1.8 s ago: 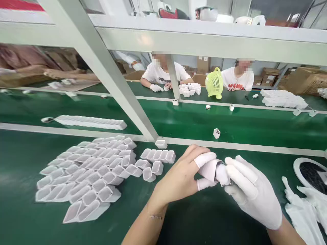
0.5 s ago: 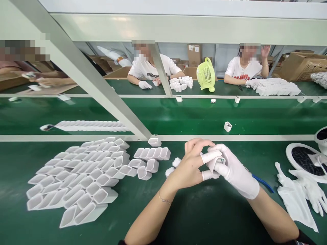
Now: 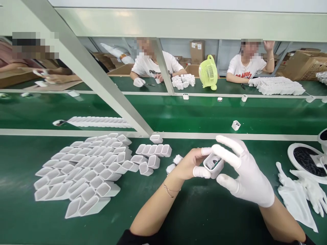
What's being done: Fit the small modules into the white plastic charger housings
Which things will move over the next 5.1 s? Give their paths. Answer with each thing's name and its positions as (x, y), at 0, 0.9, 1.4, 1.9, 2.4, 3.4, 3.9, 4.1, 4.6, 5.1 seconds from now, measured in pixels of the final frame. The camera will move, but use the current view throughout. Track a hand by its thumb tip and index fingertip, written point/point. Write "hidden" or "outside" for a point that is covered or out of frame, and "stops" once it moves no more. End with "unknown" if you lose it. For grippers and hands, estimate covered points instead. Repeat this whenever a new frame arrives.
white charger housing: (213, 164) (213, 162) (219, 134) (214, 121) (268, 119) stops
white charger housing: (139, 160) (139, 160) (139, 160) (139, 160) (146, 165) (183, 194) (183, 203) (185, 206) (198, 215) (180, 174)
small white charger module: hidden hidden hidden (199, 152) (199, 152) (214, 190) (207, 192) (208, 191) (213, 188) hidden
left hand: (213, 180)/(221, 162) (217, 181)/(221, 156) (212, 118)/(222, 127) (211, 126)/(213, 117) (167, 133)/(167, 130) (191, 188)/(195, 170) (197, 195)/(201, 173) (199, 196)/(204, 175) (213, 197)/(215, 177) (191, 146)/(199, 151)
right hand: (217, 171)/(210, 149) (216, 166)/(209, 163) unknown

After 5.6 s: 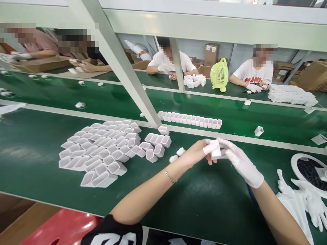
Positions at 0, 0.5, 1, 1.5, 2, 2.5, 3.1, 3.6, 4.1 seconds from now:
white charger housing: (215, 150) (248, 119) (260, 114) stops
row of white charger housings: (205, 122) (205, 122) (215, 123) (212, 147) (213, 150) stops
row of white charger housings: (173, 117) (173, 117) (173, 117) (173, 117) (199, 121) (202, 137) stops
white charger housing: hidden hidden hidden hidden hidden (222, 138) (207, 180) (207, 178) (208, 177)
small white charger module: (142, 115) (142, 115) (142, 115) (142, 115) (142, 115) (165, 127) (193, 141) hidden hidden
left hand: (221, 142)/(216, 151) (206, 130)/(205, 116) (205, 125)/(203, 121) (198, 150)/(203, 136) (194, 125)/(195, 121) (184, 117)/(183, 115) (193, 146)/(193, 143) unknown
right hand: (223, 148)/(215, 140) (243, 121)/(243, 119) (221, 129)/(223, 122) (220, 153)/(225, 136) (199, 123)/(201, 121) (221, 141)/(218, 133) (207, 189)/(203, 164) (150, 210)/(151, 183) (193, 190)/(190, 176)

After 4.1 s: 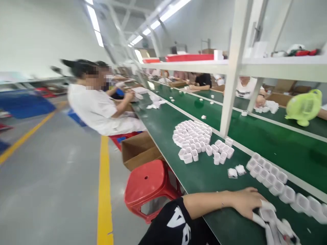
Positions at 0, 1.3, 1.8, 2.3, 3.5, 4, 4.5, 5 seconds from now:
white charger housing: (268, 212) (268, 213) (274, 221) (273, 217) outside (317, 173) stops
small white charger module: hidden (290, 201) (288, 212) (284, 208) outside hidden hidden hidden
white charger housing: (217, 159) (217, 159) (217, 159) (217, 159) (217, 159) (213, 157) (221, 186) (230, 194)
small white charger module: (240, 170) (240, 170) (240, 170) (240, 170) (240, 170) (240, 170) (242, 186) (249, 202)
left hand: (263, 228)/(275, 213) (268, 229)/(275, 214) outside/(282, 224) outside/(280, 215) (229, 180)/(232, 170) (216, 165)/(218, 158) (221, 193)/(219, 177) (228, 200)/(233, 183)
right hand: (247, 214)/(247, 196) outside/(289, 232) (270, 225)/(263, 198) (277, 227)/(264, 200) outside (285, 164)/(286, 156) (242, 185)/(243, 185) (253, 206)/(248, 194)

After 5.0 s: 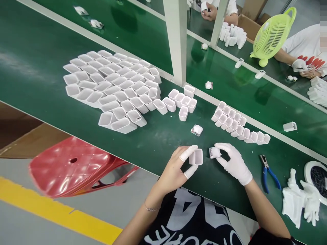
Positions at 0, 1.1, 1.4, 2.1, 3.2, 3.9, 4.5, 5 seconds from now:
white charger housing: (196, 157) (214, 173) (221, 176) (225, 172) (248, 123) hidden (282, 108) (289, 110)
small white charger module: (215, 152) (219, 174) (222, 174) (218, 170) hidden (259, 146) hidden hidden
small white charger module: (209, 85) (209, 85) (209, 85) (209, 85) (249, 110) (234, 159) (235, 157) (242, 156)
left hand: (195, 162)/(199, 147) (209, 176)/(217, 161) (215, 181)/(221, 164) (217, 179)/(219, 153) (223, 108)/(231, 117) (249, 151)/(283, 116) (247, 112)/(251, 97) (236, 89)/(241, 77)
right hand: (219, 156)/(215, 147) (217, 180)/(211, 169) (221, 178)/(210, 157) (223, 172)/(220, 148) (245, 106)/(249, 110) (233, 164)/(228, 152) (232, 162)/(233, 155) (238, 158)/(237, 154)

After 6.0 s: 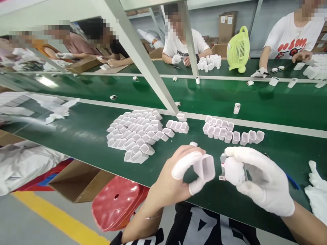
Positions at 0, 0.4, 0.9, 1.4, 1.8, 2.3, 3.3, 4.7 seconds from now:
white charger housing: (205, 168) (208, 170) (206, 167) (208, 167) (207, 164) (216, 169) (226, 169) (207, 108)
small white charger module: (232, 170) (228, 175) (224, 172) (227, 172) (225, 169) (223, 169) (234, 166) hidden
left hand: (201, 172)/(205, 154) (208, 175)/(213, 154) (206, 171)/(211, 152) (207, 172)/(212, 153) (209, 171)/(210, 151) (214, 174)/(215, 156) (222, 172)/(231, 159) (207, 102)/(209, 102)
right hand: (236, 185)/(230, 155) (232, 195)/(227, 165) (226, 183)/(218, 181) (230, 183)/(218, 173) (227, 180)/(218, 178) (222, 177)/(210, 144) (219, 166)/(216, 152) (250, 117)/(248, 112)

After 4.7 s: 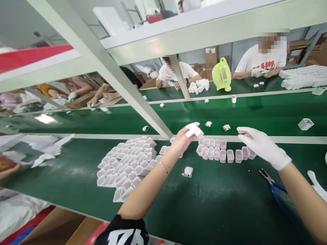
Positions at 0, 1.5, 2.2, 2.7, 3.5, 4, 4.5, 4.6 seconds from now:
white charger housing: (197, 132) (229, 122) stops
white charger housing: (199, 150) (199, 150) (209, 165) (205, 163) (207, 156) stops
small white charger module: (226, 127) (243, 150) (220, 165) (208, 162) (216, 158) (214, 160) stops
left hand: (196, 126)/(199, 125) (193, 156)/(197, 156) (209, 170)/(216, 152) (208, 168)/(214, 146) (211, 161)/(214, 139) stops
right hand: (238, 135)/(237, 130) (244, 150)/(247, 138) (230, 182)/(228, 151) (218, 179)/(212, 152) (215, 170)/(212, 159) (216, 174)/(212, 155) (215, 171)/(212, 162) (214, 177)/(211, 150)

